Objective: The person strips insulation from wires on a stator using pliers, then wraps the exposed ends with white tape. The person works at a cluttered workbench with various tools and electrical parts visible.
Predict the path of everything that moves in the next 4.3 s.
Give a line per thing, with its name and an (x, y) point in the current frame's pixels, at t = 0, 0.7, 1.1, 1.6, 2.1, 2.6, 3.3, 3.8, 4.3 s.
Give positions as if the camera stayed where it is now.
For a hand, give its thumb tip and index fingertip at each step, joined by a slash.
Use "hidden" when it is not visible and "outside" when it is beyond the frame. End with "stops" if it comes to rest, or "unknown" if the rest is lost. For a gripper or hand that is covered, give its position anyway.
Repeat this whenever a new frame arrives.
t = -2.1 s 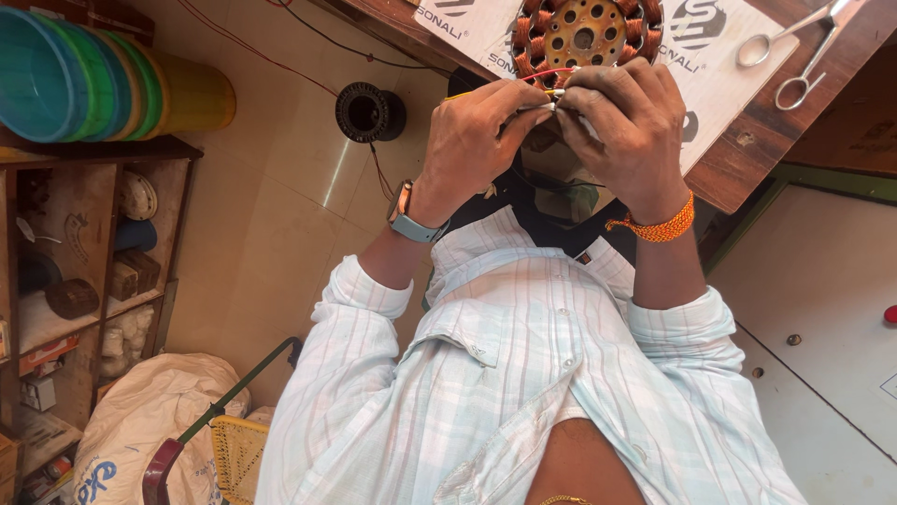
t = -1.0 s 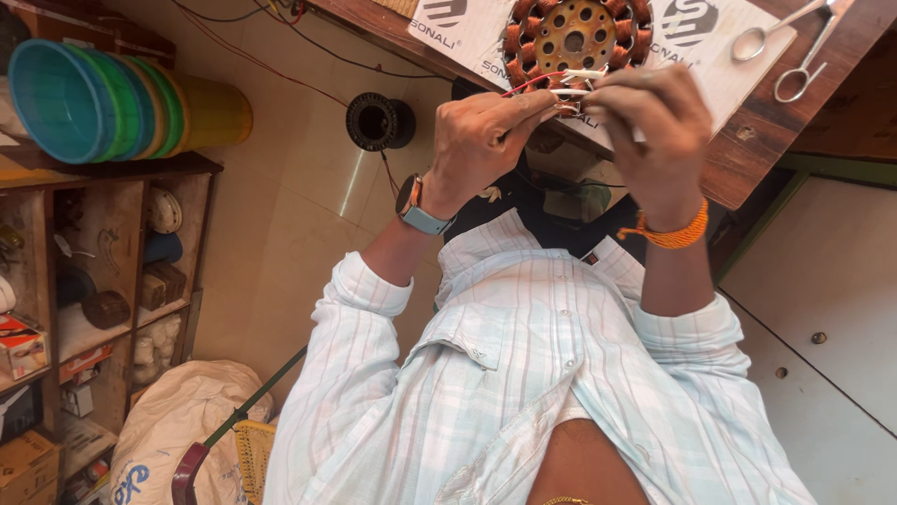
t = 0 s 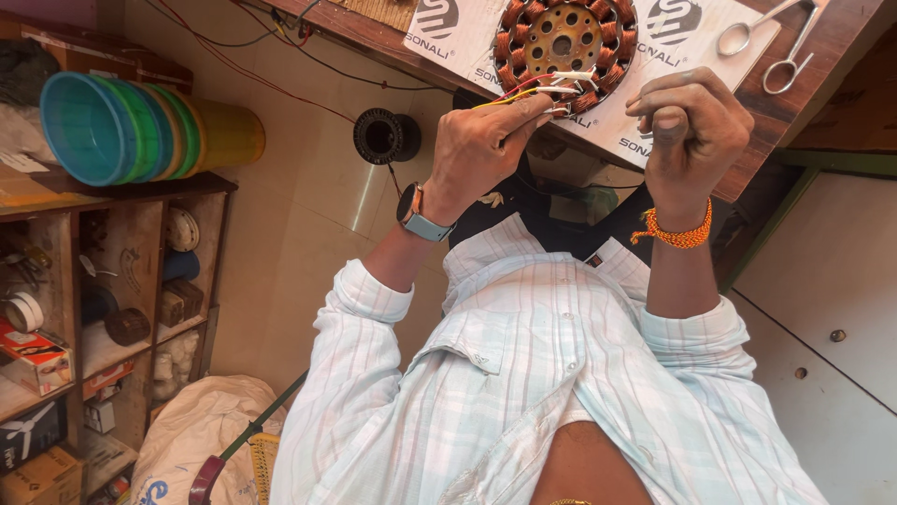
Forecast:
bunch of white-sleeved coloured stator leads: (540, 91) (526, 101) (529, 102) (528, 102) (534, 99) (533, 83) (531, 68) (518, 70) (537, 55)
left hand: (546, 117)/(552, 95) (516, 134)/(515, 124) (520, 128)/(517, 119) (529, 140)/(522, 122) (546, 131)/(539, 111) (562, 116)/(564, 100) (555, 101)/(544, 88) (546, 105)/(543, 76) (566, 86)/(561, 73)
right hand: (668, 114)/(640, 102) (655, 127)/(627, 112) (654, 129)/(625, 113) (656, 131)/(625, 112) (659, 129)/(623, 113) (663, 133)/(624, 116) (575, 60)/(604, 16) unknown

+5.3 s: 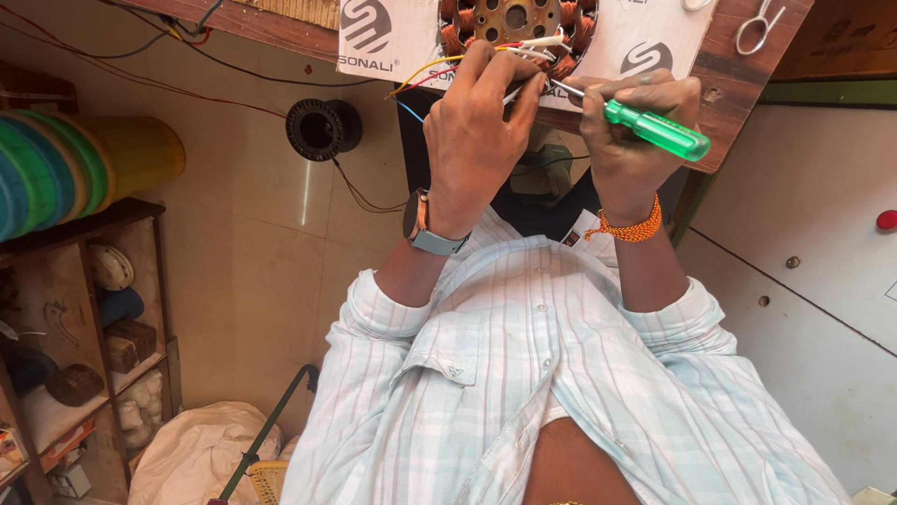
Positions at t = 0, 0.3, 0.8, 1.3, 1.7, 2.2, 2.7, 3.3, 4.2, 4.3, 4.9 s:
green-handled screwdriver: (631, 119) (622, 126) (602, 121) (616, 128) (603, 139) (593, 112) outside outside outside stops
bunch of white-sleeved coloured stator leads: (507, 52) (509, 49) (506, 56) (509, 52) (516, 48) (512, 36) (505, 31) (494, 35) (493, 32) (491, 38) (478, 47)
left hand: (541, 74)/(527, 73) (545, 75)/(530, 71) (538, 98)/(541, 55) (541, 84)/(542, 61) (544, 80)/(544, 61) (543, 77)/(543, 42) (516, 68)/(514, 47) (514, 51)/(495, 47) (494, 61)/(486, 41) (491, 63)/(488, 48) (477, 65)/(421, 7)
right hand: (584, 96)/(627, 99) (576, 99)/(618, 103) (564, 91)/(597, 98) (573, 94)/(606, 99) (569, 96)/(602, 109) (560, 76)/(588, 82) outside outside outside outside (527, 20)/(515, 1)

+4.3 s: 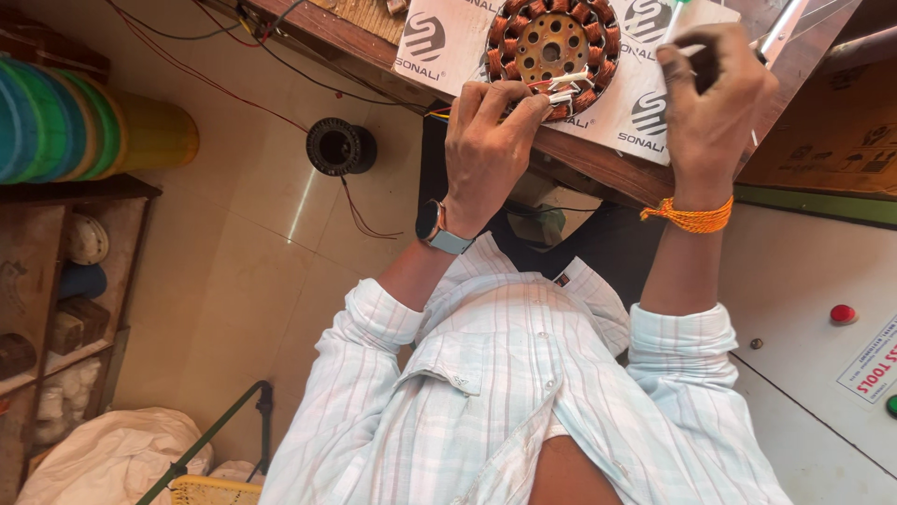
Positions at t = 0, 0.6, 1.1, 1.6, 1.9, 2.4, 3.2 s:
left hand: (545, 109)/(546, 96) (533, 108)/(505, 51) (529, 102)/(525, 71) (530, 99)/(522, 87) (531, 100)/(524, 92) (535, 96)/(525, 87) (547, 106)/(539, 102)
right hand: (654, 55)/(676, 46) (578, 81)/(572, 65) (576, 78)/(571, 66) (567, 99)/(569, 63) (559, 92)/(553, 77) (551, 79)/(546, 67) (575, 84)/(571, 75)

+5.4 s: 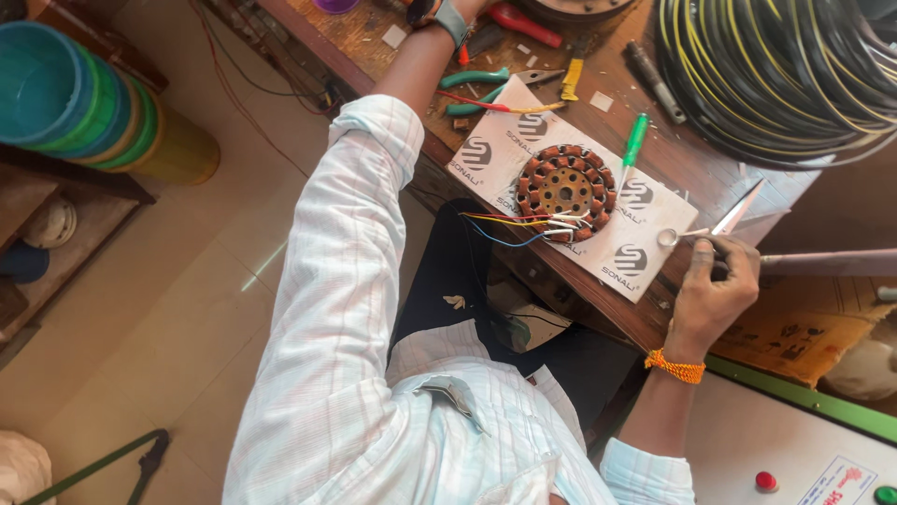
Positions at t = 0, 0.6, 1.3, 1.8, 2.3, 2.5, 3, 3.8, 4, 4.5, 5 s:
large steel scissors: (718, 231) (746, 234) (752, 256) (764, 361) (642, 277) (650, 271) (664, 270) (712, 222) stops
yellowish insulation strip: hidden hidden (625, 162) (675, 215) (669, 251) (667, 245) (649, 222) (557, 267) (574, 268) (651, 196) (580, 264)
right hand: (702, 243)/(704, 240) (683, 246)/(694, 241) (726, 301)/(765, 290) (679, 383)/(685, 361) (588, 361)/(587, 312) (605, 358)/(602, 312) (620, 324)/(617, 310) (656, 289)/(658, 266) (580, 283)/(587, 268) (643, 206)/(649, 193) (581, 271)/(587, 262)

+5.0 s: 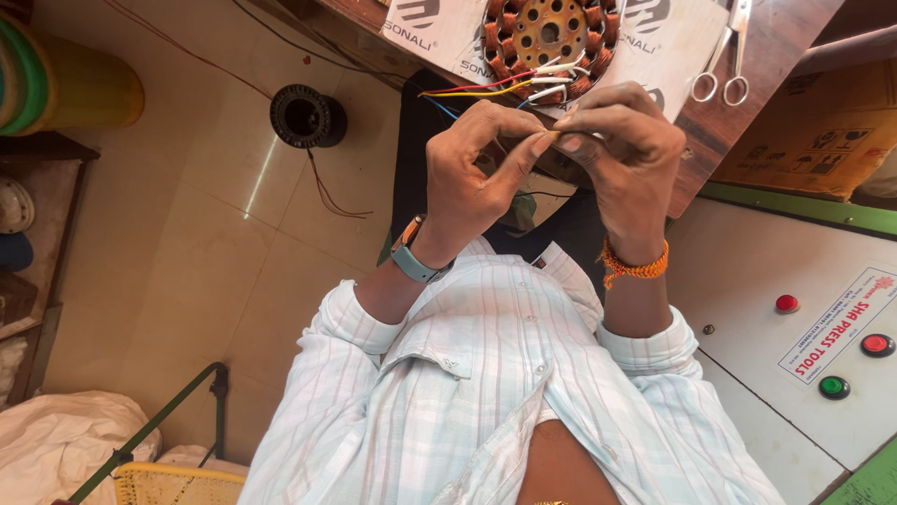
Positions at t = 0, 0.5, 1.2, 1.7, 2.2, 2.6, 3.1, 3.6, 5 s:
yellowish insulation strip: (556, 132) (549, 24) (536, 50) hidden hidden hidden hidden hidden hidden
bunch of white-sleeved coloured stator leads: (516, 84) (516, 84) (564, 72) (578, 76) (587, 68) (575, 74) (562, 74) (567, 54) (607, 26)
left hand: (546, 138)/(539, 124) (474, 124)/(448, 73) (548, 90)/(551, 42) (529, 84)/(559, 43) (543, 93)/(556, 8) (549, 97)/(536, 19) (539, 91)/(542, 83) (540, 88)/(540, 73) (555, 89)/(565, 42)
right hand: (559, 140)/(566, 125) (576, 19)/(583, 13) (540, 51)/outside (540, 53)/outside (604, 37)/(598, 16) (565, 82)/(569, 60) (573, 77)/(570, 60) (568, 64)/(565, 53) (567, 81)/(570, 63)

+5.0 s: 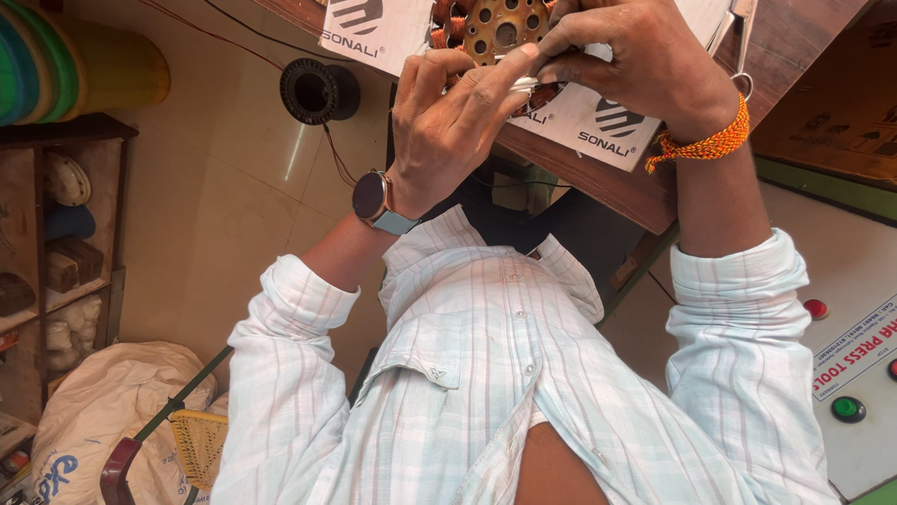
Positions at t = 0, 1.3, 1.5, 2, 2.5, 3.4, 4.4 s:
bunch of white-sleeved coloured stator leads: (524, 86) (533, 82) (537, 79) (524, 102) (508, 106) (507, 113) (521, 114)
left hand: (526, 97)/(525, 53) (532, 100)/(521, 79) (519, 97)/(523, 77) (507, 117)/(517, 100) (492, 120)/(501, 102) (492, 130)/(506, 106) (519, 126)/(517, 88)
right hand: (549, 77)/(551, 57) (559, 70)/(558, 53) (567, 58)/(567, 45) (623, 40)/(624, 30) (620, 46)/(641, 41) (600, 71)/(617, 56) (557, 104)/(555, 97)

